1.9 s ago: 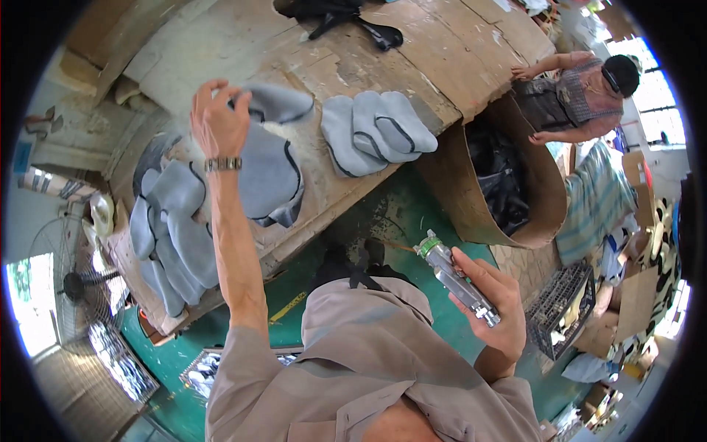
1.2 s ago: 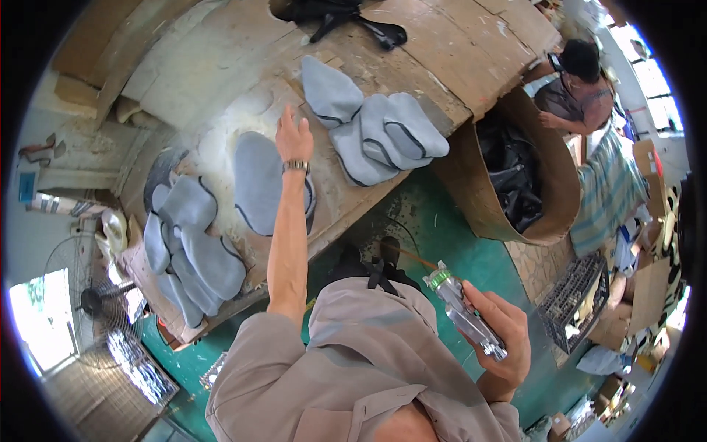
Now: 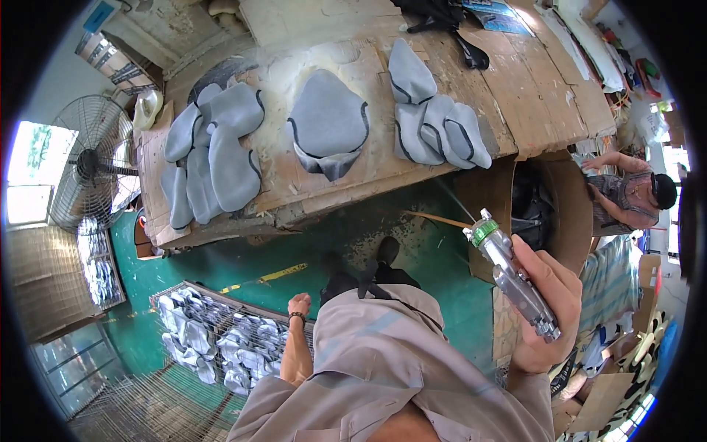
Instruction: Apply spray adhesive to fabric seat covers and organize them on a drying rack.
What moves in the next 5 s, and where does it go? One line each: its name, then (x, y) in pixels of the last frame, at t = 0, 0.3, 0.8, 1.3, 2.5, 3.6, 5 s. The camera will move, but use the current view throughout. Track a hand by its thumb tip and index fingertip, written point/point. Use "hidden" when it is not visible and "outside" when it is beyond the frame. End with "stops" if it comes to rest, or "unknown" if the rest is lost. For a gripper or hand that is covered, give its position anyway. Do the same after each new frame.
silver spray gun with green collar: (514, 278) (416, 325) (294, 411) (383, 417) (520, 308) (489, 312) (528, 307)
left hand: (308, 296)/(307, 295) (296, 289)/(297, 287) (293, 280)/(295, 279) (279, 194)/(276, 185) (298, 144)/(295, 129) (286, 243)/(283, 236) (304, 147)/(298, 132)
right hand: (510, 311)/(522, 236) (418, 345)/(424, 282) (308, 421)/(283, 387) (382, 429)/(396, 394) (518, 336)/(531, 273) (484, 332)/(497, 274) (528, 313)/(542, 268)

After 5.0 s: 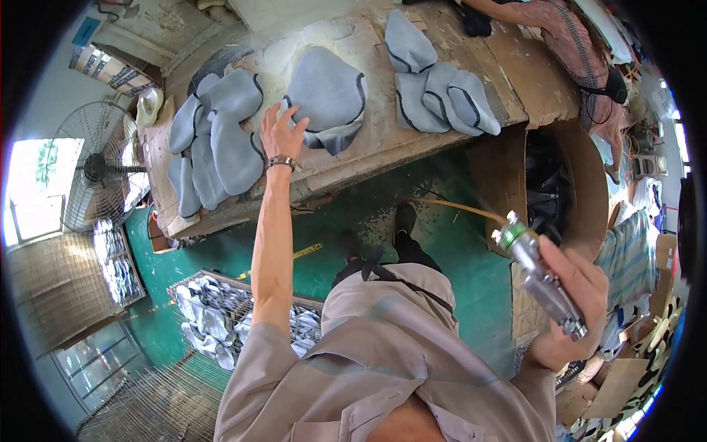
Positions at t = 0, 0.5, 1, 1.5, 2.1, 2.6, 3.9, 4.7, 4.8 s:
silver spray gun with green collar: (541, 278) (536, 292) (538, 282) (531, 269) (547, 253) (552, 226) (291, 400) (469, 353) (475, 346)
gray fabric seat cover: (325, 88) (326, 87) (332, 85) outside (442, 58) stops
left hand: (302, 123)/(294, 108) (298, 109)/(292, 105) (299, 88)/(294, 82) outside (431, 74)/(423, 51) (331, 248)/(330, 245) (306, 261)/(307, 256) (302, 113)/(293, 101) (301, 114)/(292, 102)
right hand: (541, 286)/(555, 232) (530, 307)/(544, 251) (531, 307)/(547, 246) (528, 295)/(538, 241) (546, 277)/(551, 226) (552, 251)/(553, 192) (292, 408)/(292, 372) (460, 374)/(486, 320) (467, 368)/(494, 312)

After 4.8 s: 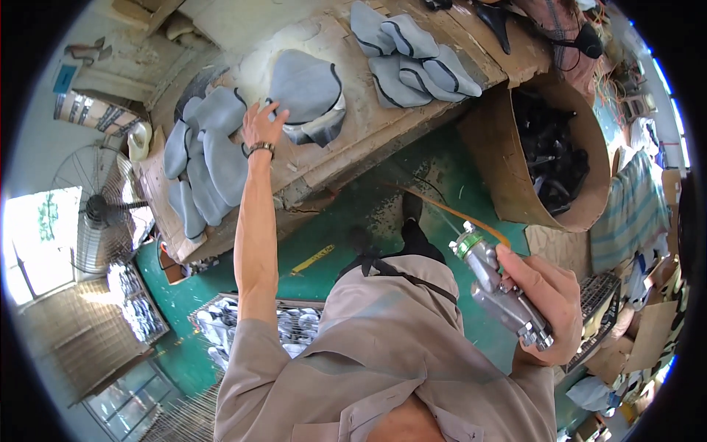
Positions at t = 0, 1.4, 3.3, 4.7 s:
silver spray gun with green collar: (499, 287) (494, 131) (532, 172) (234, 105)
gray fabric seat cover: (304, 86) (303, 87) (303, 87) (247, 274)
left hand: (285, 114)/(275, 104) (266, 155)/(255, 144) (286, 122)/(273, 107) (236, 297)/(228, 295)
right hand: (497, 317)/(510, 242) (510, 176)/(491, 107) (548, 210)/(527, 151) (271, 117)/(254, 74)

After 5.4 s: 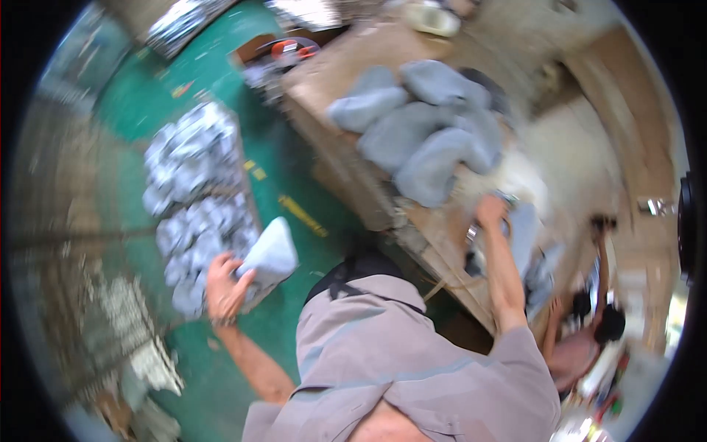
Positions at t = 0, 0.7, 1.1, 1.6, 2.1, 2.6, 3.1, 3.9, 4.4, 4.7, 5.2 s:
gray fabric seat cover: (270, 254) (260, 236) (188, 219) (131, 235) (188, 298) (179, 293) stops
bunch of gray seat covers: (398, 135) (398, 135) (398, 135) (398, 135) (398, 135) (398, 135) (398, 135) (396, 121) (254, 87) (155, 128) (155, 175)
left hand: (251, 274)/(240, 265) (247, 250)/(233, 245) (180, 230)/(171, 231) (140, 245)/(131, 250) (197, 308)/(191, 312) (186, 289)/(184, 295) (294, 129)/(305, 128) (366, 117)/(355, 106) (221, 87)/(214, 90) (141, 144)/(140, 155) (161, 186)/(167, 198)
right hand: (484, 205)/(487, 206) (393, 232)/(393, 218) (372, 193)/(374, 181) (289, 179)/(298, 174) (284, 168)/(294, 166) (275, 181)/(287, 177) (413, 212)/(406, 213) (421, 172)/(425, 175) (318, 57)/(323, 55) (165, 84)/(168, 83) (159, 140)/(170, 132)

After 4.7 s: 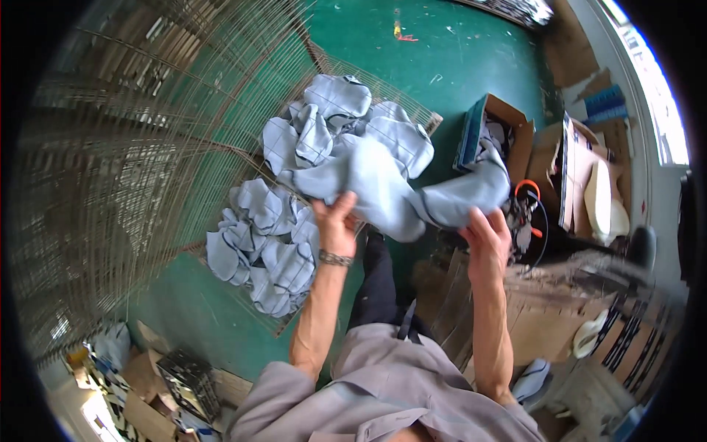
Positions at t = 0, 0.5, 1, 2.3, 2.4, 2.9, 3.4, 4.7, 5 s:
bunch of gray seat covers: (389, 190) (306, 122) (311, 121) hidden hidden hidden hidden (305, 121) (305, 121)
bunch of gray seat covers: (521, 390) (521, 390) (521, 390) (521, 390) (521, 390) (517, 394) (532, 431) (365, 157) (362, 153)
left hand: (353, 195)/(332, 180) (302, 147)/(294, 158) (274, 155)/(299, 153) (477, 277)/(483, 281) (496, 324)/(497, 326) (517, 382)/(515, 367) (535, 414)/(539, 404) (359, 194)/(359, 200) (360, 200)/(360, 201)
right hand: (476, 212)/(478, 210) (352, 106)/(370, 110) (300, 160)/(294, 151) (458, 345)/(459, 339) (463, 376)/(464, 371) (489, 413)/(486, 409) outside (420, 152)/(427, 158) (366, 187)/(365, 168)

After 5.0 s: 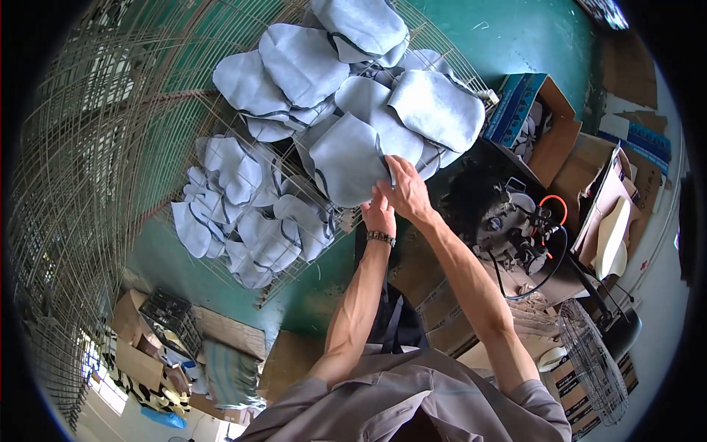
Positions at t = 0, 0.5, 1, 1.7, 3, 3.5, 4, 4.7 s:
gray fabric seat cover: (412, 416) (412, 416) (412, 416) (412, 416) (411, 416) (411, 421) outside (236, 402)
gray fabric seat cover: (391, 419) (391, 419) (391, 419) (391, 419) (389, 419) (390, 423) outside (287, 412)
bunch of overlapping gray seat covers: (376, 421) (376, 421) (376, 421) (376, 421) (372, 416) (371, 425) outside (332, 429)
left hand: (373, 189)/(370, 183) (358, 238)/(376, 234) unknown
right hand: (386, 182)/(389, 155) (384, 180)/(389, 153) (414, 297)/(426, 285) (346, 371)/(346, 367) (359, 421)/(362, 406) (364, 430)/(365, 425) outside (353, 436)/(351, 423)

